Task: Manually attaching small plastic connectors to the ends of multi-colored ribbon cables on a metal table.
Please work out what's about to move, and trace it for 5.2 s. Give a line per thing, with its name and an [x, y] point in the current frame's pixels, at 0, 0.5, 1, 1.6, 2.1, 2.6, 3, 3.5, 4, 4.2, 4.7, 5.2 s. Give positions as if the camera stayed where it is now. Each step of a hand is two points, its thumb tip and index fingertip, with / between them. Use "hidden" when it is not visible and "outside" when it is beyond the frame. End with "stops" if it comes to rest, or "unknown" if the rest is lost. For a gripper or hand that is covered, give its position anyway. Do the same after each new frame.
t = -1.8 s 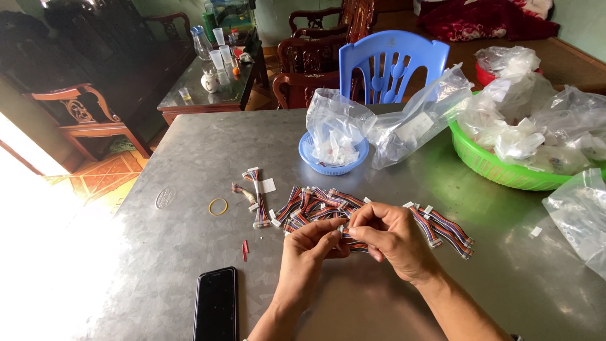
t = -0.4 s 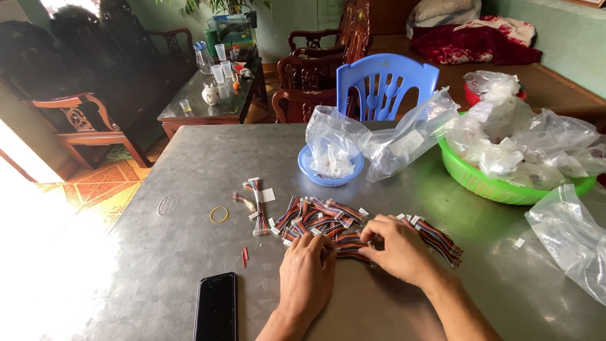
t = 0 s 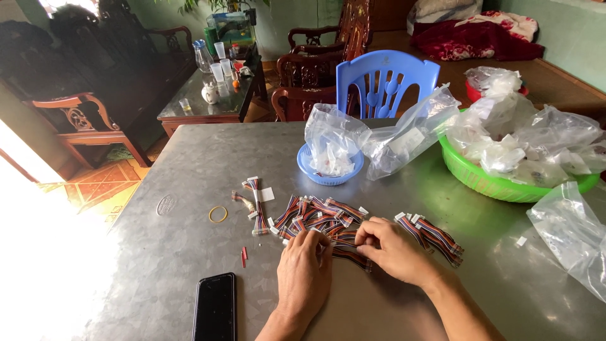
multi-colored ribbon cable: [346, 238] [346, 232] [337, 237] [342, 224] [345, 231] [350, 237] [357, 243] [339, 228] [336, 230] [344, 233] [370, 211] [367, 216]
left hand: [329, 246]/[326, 249] [332, 250]/[331, 241] [334, 237]/[334, 243] [340, 243]/[338, 246] [345, 250]/[342, 257] [351, 254]/[345, 263] [357, 262]/[355, 268] [340, 240]/[337, 248] [334, 235]/[338, 244] [342, 240]/[345, 247] [313, 245]/[318, 241] [329, 249]/[324, 251]
right hand: [361, 248]/[362, 250] [364, 224]/[363, 221] [336, 244]/[337, 243] [336, 239]/[336, 240] [338, 238]/[346, 242] [344, 231]/[360, 239] [351, 223]/[368, 233] [339, 237]/[343, 243] [341, 232]/[349, 238] [343, 229]/[341, 232] [365, 214]/[363, 218] [362, 221]/[360, 222]

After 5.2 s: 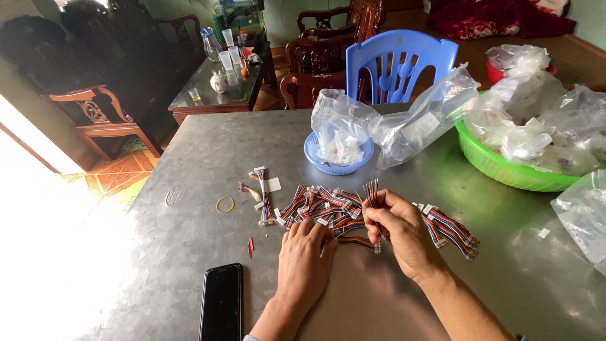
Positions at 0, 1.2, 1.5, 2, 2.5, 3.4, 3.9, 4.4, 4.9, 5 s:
multi-colored ribbon cable: [374, 207] [369, 213] [366, 217] [365, 222] [364, 222] [364, 223] [359, 229] [360, 223] stops
left hand: [335, 240]/[330, 242] [343, 229]/[341, 234] [334, 224]/[336, 212] [334, 225]/[339, 209] [334, 225]/[340, 210] [338, 227]/[343, 211] [339, 231]/[338, 221] [340, 226]/[341, 229] [339, 232]/[341, 215] [339, 232]/[341, 214]
right hand: [369, 212]/[367, 214] [359, 218]/[363, 225] [355, 222]/[350, 222] [353, 228]/[350, 229] [354, 228]/[354, 232] [353, 229]/[351, 229] [345, 240]/[344, 236] [348, 229]/[351, 233] [354, 229]/[355, 230] [355, 229]/[356, 231]

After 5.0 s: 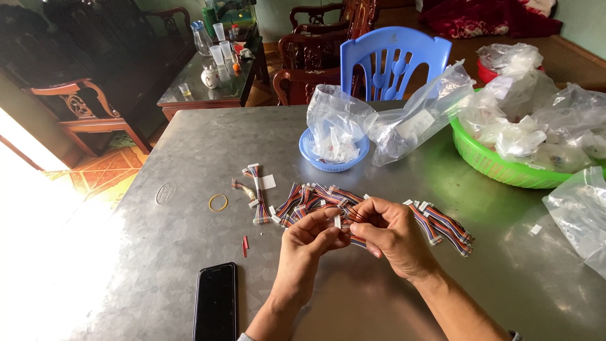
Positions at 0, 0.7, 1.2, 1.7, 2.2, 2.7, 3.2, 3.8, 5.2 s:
left hand: [337, 229]/[338, 211] [338, 229]/[342, 212] [338, 224]/[338, 226] [340, 231]/[341, 213] stops
right hand: [353, 226]/[354, 228] [348, 226]/[353, 230] [347, 231]/[347, 229] [356, 225]/[359, 229] [355, 227]/[364, 234] [351, 225]/[355, 231] [348, 226]/[352, 230] [354, 223]/[355, 226] [354, 228]/[365, 233]

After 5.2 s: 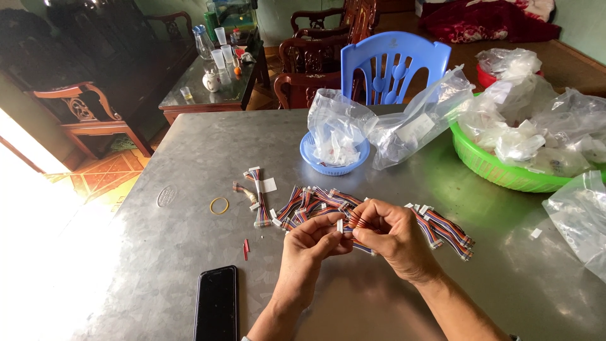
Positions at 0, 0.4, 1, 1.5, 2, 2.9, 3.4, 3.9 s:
right hand: [355, 232]/[366, 237] [353, 228]/[355, 233] [351, 229]/[354, 231] [356, 226]/[357, 230] [355, 229]/[367, 236] stops

